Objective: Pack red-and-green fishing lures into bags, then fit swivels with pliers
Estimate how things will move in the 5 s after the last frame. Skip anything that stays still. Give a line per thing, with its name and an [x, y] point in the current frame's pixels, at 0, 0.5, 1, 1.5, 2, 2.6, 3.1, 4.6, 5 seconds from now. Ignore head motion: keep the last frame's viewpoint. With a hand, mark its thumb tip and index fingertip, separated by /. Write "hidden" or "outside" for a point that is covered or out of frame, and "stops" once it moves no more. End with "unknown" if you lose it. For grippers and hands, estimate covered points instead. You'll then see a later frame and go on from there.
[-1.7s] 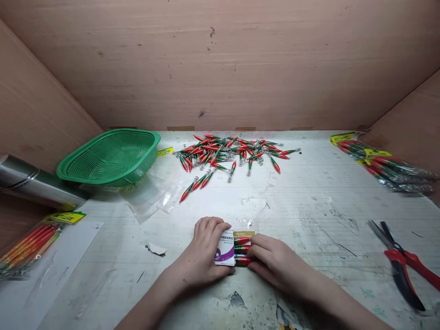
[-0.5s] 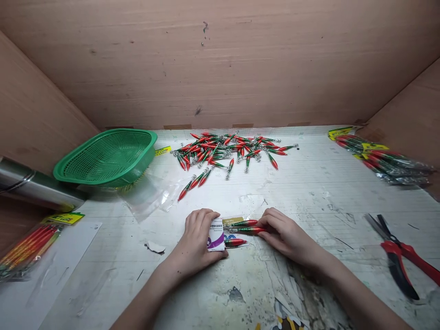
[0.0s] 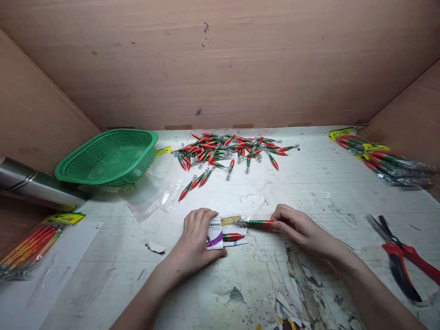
white and purple cardboard sleeve: [220, 233] [221, 233] [221, 233] [221, 228] [224, 231] [227, 235] [227, 236] stops
red-and-green fishing lure: [232, 237] [232, 237] [232, 237] [234, 244] [236, 244] [237, 246] [237, 247] [239, 255] [237, 255]
red-and-green fishing lure: [258, 226] [259, 224] [252, 237] [258, 228] [237, 235] [238, 238] [239, 238] [241, 246] [239, 246]
red-and-green fishing lure: [257, 222] [258, 222] [253, 206] [248, 208] [248, 208] [248, 205] [240, 226] [238, 238] [237, 239]
red-and-green fishing lure: [206, 178] [206, 178] [206, 178] [206, 178] [206, 178] [206, 178] [206, 178] [243, 220] [237, 232]
left hand: [223, 250]/[220, 218] [229, 241]/[224, 213] [224, 258]/[221, 215] [214, 240]/[216, 213] [221, 248]/[221, 219] [228, 250]/[223, 219] [221, 251]/[223, 221] [235, 267]/[227, 221] [231, 263]/[225, 218]
right hand: [272, 221]/[273, 228] [269, 219]/[273, 232] [263, 222]/[254, 218] [277, 225]/[276, 232] [245, 246]/[247, 242] [254, 209]/[258, 213] [247, 222]/[248, 230] [248, 221]/[247, 222] [241, 228]/[236, 230]

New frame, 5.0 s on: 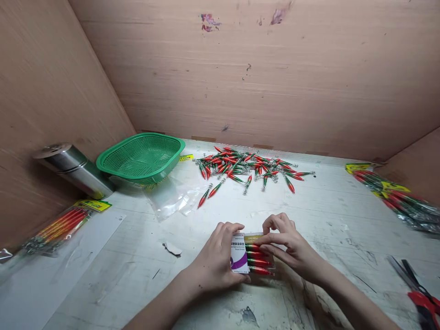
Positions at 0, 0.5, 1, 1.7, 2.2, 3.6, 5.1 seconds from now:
white and purple cardboard sleeve: [245, 253] [244, 253] [248, 256] [244, 255] [259, 253] [261, 270] [255, 275]
red-and-green fishing lure: [257, 270] [256, 271] [263, 276] [259, 271] [282, 253] [282, 255] [268, 250]
red-and-green fishing lure: [257, 262] [255, 263] [262, 267] [257, 264] [274, 248] [273, 252] [261, 251]
red-and-green fishing lure: [256, 255] [254, 254] [260, 259] [256, 257] [267, 244] [266, 251] [254, 252]
red-and-green fishing lure: [255, 247] [254, 247] [259, 250] [253, 249] [259, 238] [257, 247] [247, 253]
red-and-green fishing lure: [215, 189] [240, 206] [282, 235] [254, 241] [250, 232] [246, 243] [239, 252]
left hand: [246, 279]/[246, 231] [244, 282]/[244, 231] [251, 290]/[245, 229] [247, 280]/[244, 229] [209, 217]/[202, 204] [240, 214]/[237, 222] [248, 227]/[252, 227]
right hand: [262, 244]/[255, 245] [204, 194]/[201, 185] [285, 235]/[289, 240] [260, 245]/[252, 221] [267, 266]/[259, 247] [273, 275]/[260, 261] [267, 271]/[260, 242]

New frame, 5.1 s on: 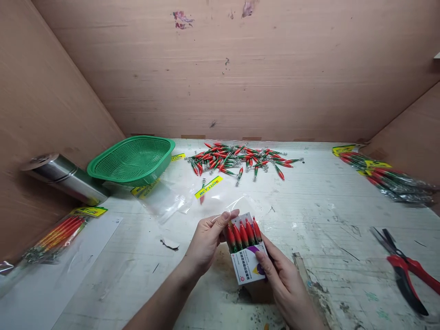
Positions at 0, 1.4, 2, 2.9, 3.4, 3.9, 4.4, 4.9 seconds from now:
white and purple cardboard sleeve: [246, 257] [272, 252] [275, 247] [294, 229] stops
clear bag with yellow header: [221, 204] [226, 243] [222, 242] [229, 237] [227, 238] [230, 238] stops
left hand: [233, 213]/[240, 214] [248, 245]/[252, 251] [241, 234]/[245, 243] [246, 241]/[250, 248] [247, 242]/[252, 250] [248, 251]/[254, 227] [249, 248]/[256, 237] [247, 243]/[252, 249]
right hand: [256, 251]/[250, 227] [276, 269]/[267, 243] [279, 268]/[271, 241] [277, 241]/[276, 249] [265, 254]/[265, 261] [273, 247]/[271, 247] [272, 252]/[268, 245] [272, 256]/[270, 261]

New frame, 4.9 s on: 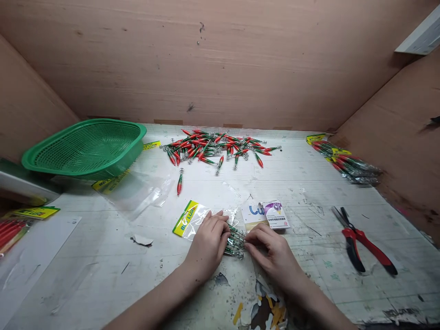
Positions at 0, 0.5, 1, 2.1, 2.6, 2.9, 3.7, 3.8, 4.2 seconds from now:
left hand: [224, 231]/[229, 237] [224, 230]/[228, 237] [224, 231]/[229, 237] [224, 231]/[228, 238] [225, 232]/[229, 237] [238, 247]/[227, 212] [226, 244]/[232, 234] [228, 242]/[233, 234] [229, 254]/[230, 229]
right hand: [248, 241]/[246, 246] [245, 237]/[241, 241] [242, 245]/[241, 254] [242, 246]/[243, 252] [234, 243]/[236, 253] [244, 237]/[240, 235] [245, 251]/[244, 258] [240, 248]/[240, 257] [238, 239]/[236, 246]

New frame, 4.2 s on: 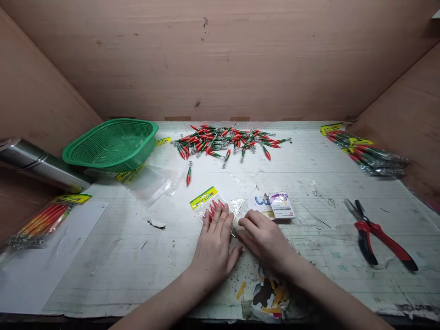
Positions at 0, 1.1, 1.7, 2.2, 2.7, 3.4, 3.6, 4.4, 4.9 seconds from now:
left hand: [233, 239]/[234, 216] [224, 234]/[230, 211] [218, 239]/[224, 213] [216, 228]/[220, 230] [217, 233]/[222, 234] [220, 234]/[226, 211] [215, 233]/[226, 213] [217, 229]/[223, 206] [218, 236]/[225, 214]
right hand: [242, 225]/[240, 231] [236, 224]/[235, 233] [228, 223]/[228, 232] [226, 224]/[227, 231] [227, 234]/[232, 247] [231, 228]/[228, 228] [232, 226]/[231, 225] [237, 221]/[237, 231] [228, 233]/[228, 234]

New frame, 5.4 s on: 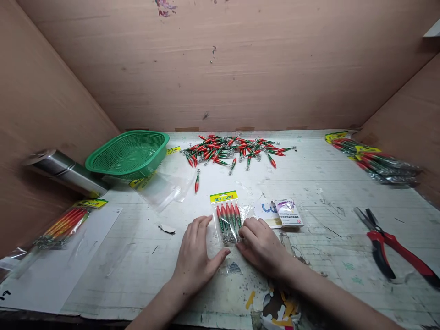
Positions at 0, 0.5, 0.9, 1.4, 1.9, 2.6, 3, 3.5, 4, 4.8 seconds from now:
clear bag with yellow header: [228, 223] [228, 224] [226, 226] [232, 222] [241, 219] [234, 245] [214, 273] [216, 266] [326, 281] [333, 287]
left hand: [221, 245]/[214, 218] [224, 245]/[212, 233] [224, 249]/[209, 231] [208, 261]/[217, 248] [248, 203]/[238, 192] [241, 218]/[234, 221] [234, 246]/[226, 240] [257, 320]/[248, 300] outside/[277, 295] [306, 315]/[302, 316]
right hand: [241, 237]/[239, 242] [231, 255]/[228, 262] [224, 265]/[227, 275] [310, 233]/[302, 225] [274, 200]/[268, 201] [277, 192]/[271, 199] [288, 234]/[275, 221] [265, 273]/[261, 275] outside/[363, 317] unknown

